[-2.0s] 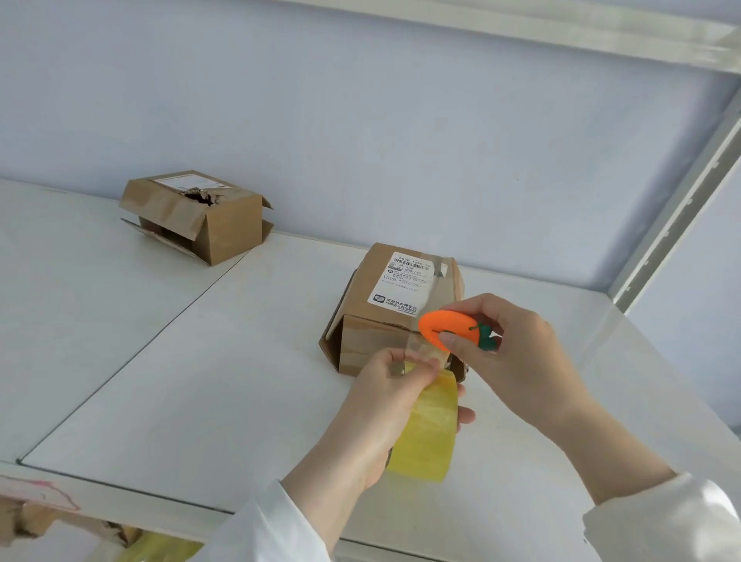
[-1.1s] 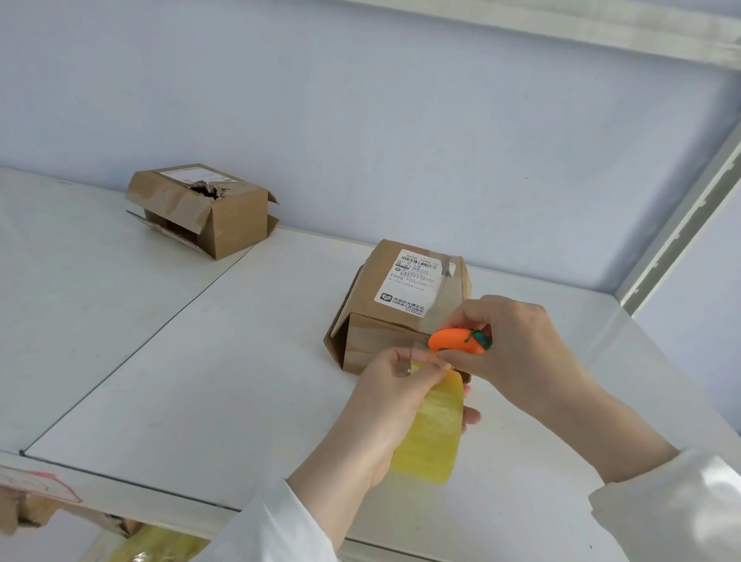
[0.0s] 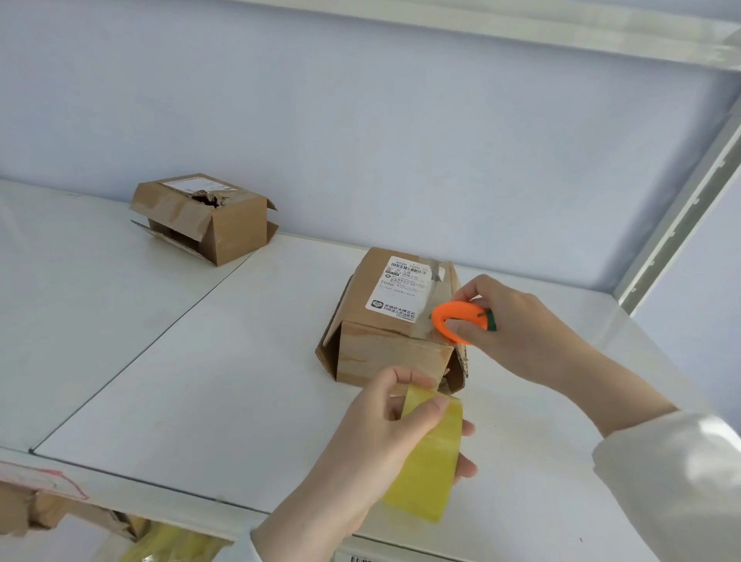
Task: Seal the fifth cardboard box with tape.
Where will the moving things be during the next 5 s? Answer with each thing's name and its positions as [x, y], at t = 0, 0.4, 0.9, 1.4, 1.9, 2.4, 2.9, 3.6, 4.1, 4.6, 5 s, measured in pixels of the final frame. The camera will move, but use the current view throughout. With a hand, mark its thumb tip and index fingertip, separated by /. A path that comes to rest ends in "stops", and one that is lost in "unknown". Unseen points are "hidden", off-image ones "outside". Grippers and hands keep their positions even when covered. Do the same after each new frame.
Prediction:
yellow packing tape roll: [424, 458] [404, 444] [312, 417] [211, 372] [216, 366] [214, 369] [222, 360] [215, 349] [255, 290] stops
orange carrot-shaped cutter: [462, 320] [497, 283] [353, 332] [297, 317] [297, 314] [296, 317] [288, 311] [278, 313] [286, 303] stops
cardboard box with white label and taped edge: [396, 317] [396, 317] [396, 317] [396, 317] [396, 317] [396, 317] [396, 317] [396, 317] [396, 317] [410, 320] [399, 334]
left hand: [446, 398]/[438, 383] [424, 392]/[416, 369] [334, 381]/[324, 359] [210, 343]/[217, 325] [216, 339]/[231, 308] [213, 342]/[197, 258] [219, 326]/[237, 308] [212, 300]/[222, 271] [394, 313]/[404, 282] [432, 352]/[431, 318] [433, 264]/[436, 255]
right hand: [443, 317]/[449, 301] [490, 276]/[489, 255] [324, 327]/[311, 308] [239, 300]/[222, 288] [215, 310]/[219, 280] [219, 308]/[223, 286] [210, 298]/[207, 273] [240, 287]/[251, 268] [442, 324]/[431, 305] [436, 346]/[432, 314] [452, 298]/[447, 261]

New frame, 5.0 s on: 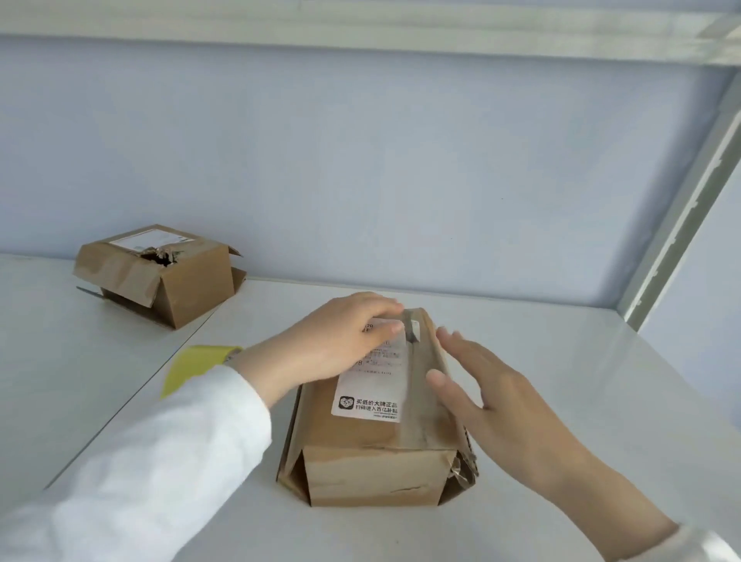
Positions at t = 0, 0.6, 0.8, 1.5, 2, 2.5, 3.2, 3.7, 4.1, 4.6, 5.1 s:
cardboard box with white label and taped edge: [376, 408] [376, 411] [374, 414] [404, 437] [407, 438] [409, 432] [409, 438] [408, 432] [384, 424] [373, 433] [374, 410]
left hand: [408, 318]/[413, 301] [423, 297]/[404, 322] [425, 310]/[414, 327] [374, 326]/[386, 358] [382, 321]/[389, 359] [382, 325]/[388, 358] [392, 325]/[398, 339] [364, 314]/[358, 316] [370, 322]/[370, 304] [352, 364]/[308, 304] [343, 345]/[335, 300]
right hand: [431, 370]/[424, 314] [411, 367]/[430, 319] [406, 360]/[433, 318] [492, 388]/[522, 369] [495, 357]/[521, 353] [487, 363]/[490, 347] [470, 354]/[464, 361] [485, 343]/[483, 327] [444, 381]/[445, 391] [408, 413]/[416, 361] [435, 420]/[390, 431]

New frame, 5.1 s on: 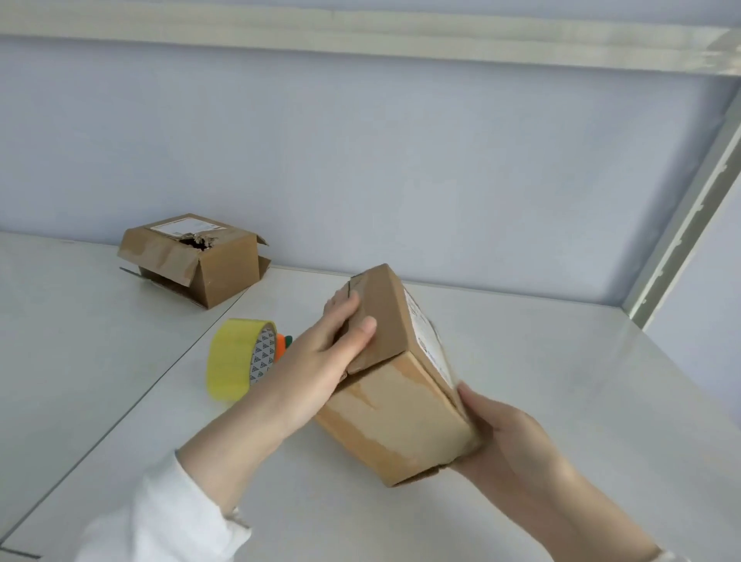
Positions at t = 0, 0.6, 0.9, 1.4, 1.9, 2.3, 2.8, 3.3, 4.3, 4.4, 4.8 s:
yellow packing tape roll: [241, 359] [241, 359] [241, 359] [241, 359] [241, 359] [215, 405] [202, 400] [325, 262] [475, 312] [469, 306] [377, 214]
orange carrot-shaped cutter: [282, 345] [282, 345] [282, 345] [282, 345] [282, 345] [282, 345] [251, 334] [374, 165] [539, 454] stops
cardboard box with white label and taped edge: [396, 377] [428, 398] [433, 401] [443, 391] [412, 394] stops
left hand: [374, 314]/[363, 280] [434, 327]/[436, 290] [436, 330]/[431, 291] [428, 300]/[436, 281] [271, 293]/[274, 282] [212, 391]/[216, 303] [206, 356]/[203, 353] [342, 187]/[303, 203] [491, 217]/[476, 197] [486, 208]/[482, 202] [352, 77]/[370, 102]
right hand: [449, 388]/[409, 397] [448, 332]/[448, 291] [437, 340]/[441, 298] [433, 303]/[439, 265] [334, 256]/[351, 216] [240, 317]/[261, 286] [207, 328]/[202, 317] [357, 155]/[352, 153] [517, 335]/[477, 346] [502, 315]/[477, 368] [315, 202]/[366, 266]

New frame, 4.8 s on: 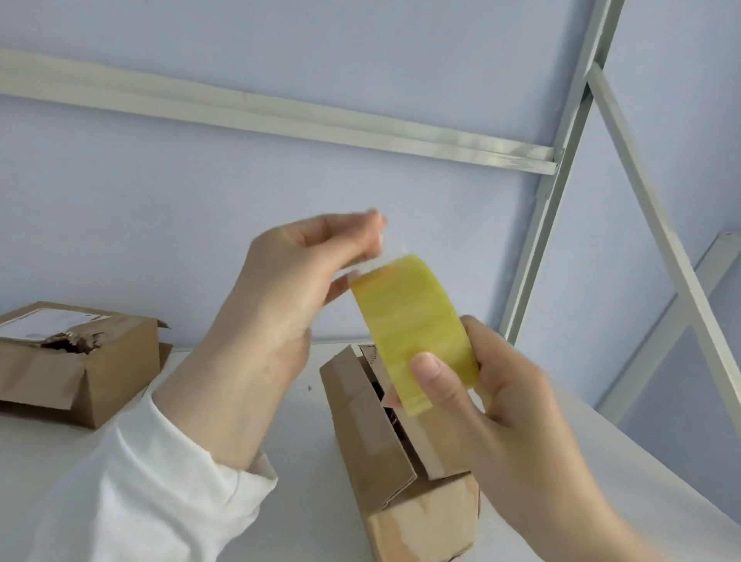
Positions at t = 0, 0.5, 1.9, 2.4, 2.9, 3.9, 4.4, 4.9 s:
yellow packing tape roll: [415, 330] [368, 405] hidden hidden [426, 425] [433, 424] [483, 460] outside
left hand: [380, 215]/[387, 231] [314, 144]/[310, 153] [386, 319]/[382, 323] [384, 346]/[381, 353] [379, 376]/[378, 379] [408, 349]/[383, 374] [409, 347]/[396, 374] [408, 348]/[397, 375]
right hand: [405, 346]/[402, 375] [360, 352]/[367, 390] unknown

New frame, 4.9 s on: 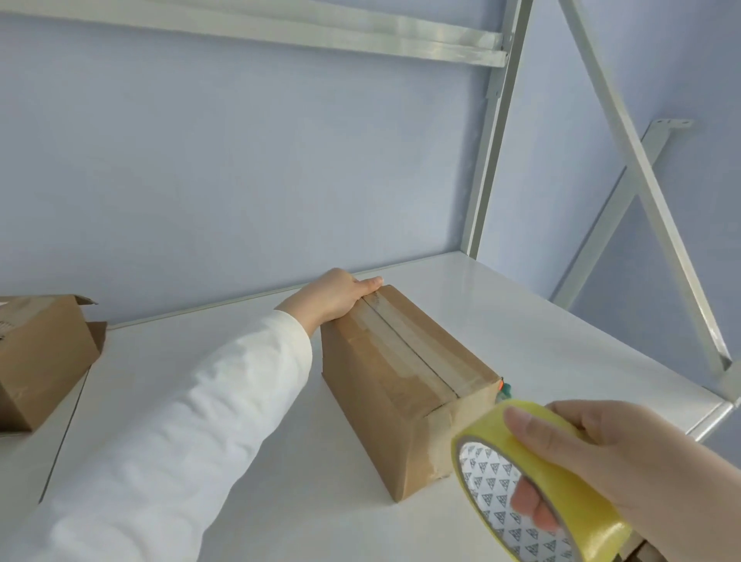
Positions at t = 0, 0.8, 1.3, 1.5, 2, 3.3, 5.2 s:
yellow packing tape roll: [538, 487] [472, 490] [413, 419] [417, 424] [421, 434] [525, 276] [368, 247]
cardboard box with white label and taped edge: [405, 388] [397, 375] [372, 334] [372, 336] [372, 337] [375, 357] hidden
left hand: [380, 276]/[373, 306] [376, 269]/[360, 297] [360, 248]/[354, 271] [360, 249]/[353, 270] [357, 244]/[347, 263] [379, 338]/[396, 248] unknown
right hand: [490, 429]/[495, 511] [448, 430]/[450, 461] [403, 362]/[399, 393] [408, 360]/[402, 397] [408, 365]/[393, 403] [640, 282]/[489, 200] [349, 234]/[314, 197]

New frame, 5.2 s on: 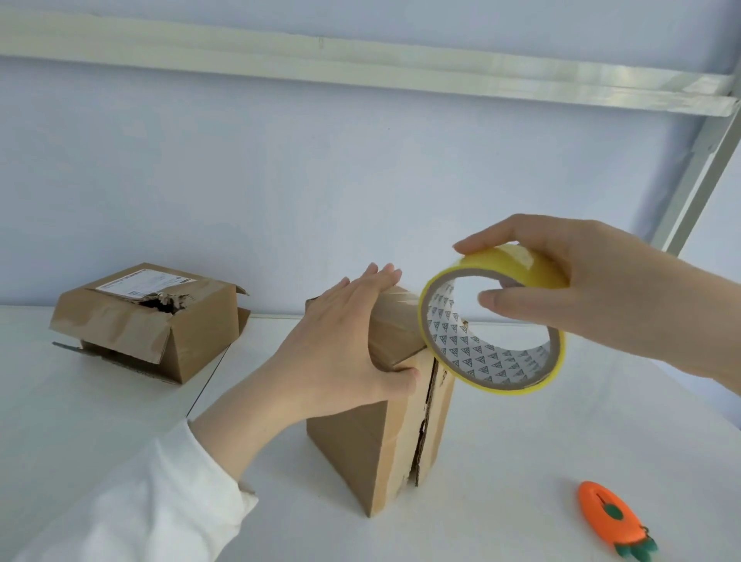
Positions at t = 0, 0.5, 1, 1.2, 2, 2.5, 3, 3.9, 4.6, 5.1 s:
yellow packing tape roll: [494, 321] [525, 369] [566, 433] [542, 445] [557, 353] [560, 387] [519, 467] [505, 481] [453, 475] [478, 470]
cardboard box with white label and taped edge: hidden [383, 408] [392, 402] [388, 400] [392, 404] [407, 391] [409, 384] [412, 384] [411, 384] [402, 401]

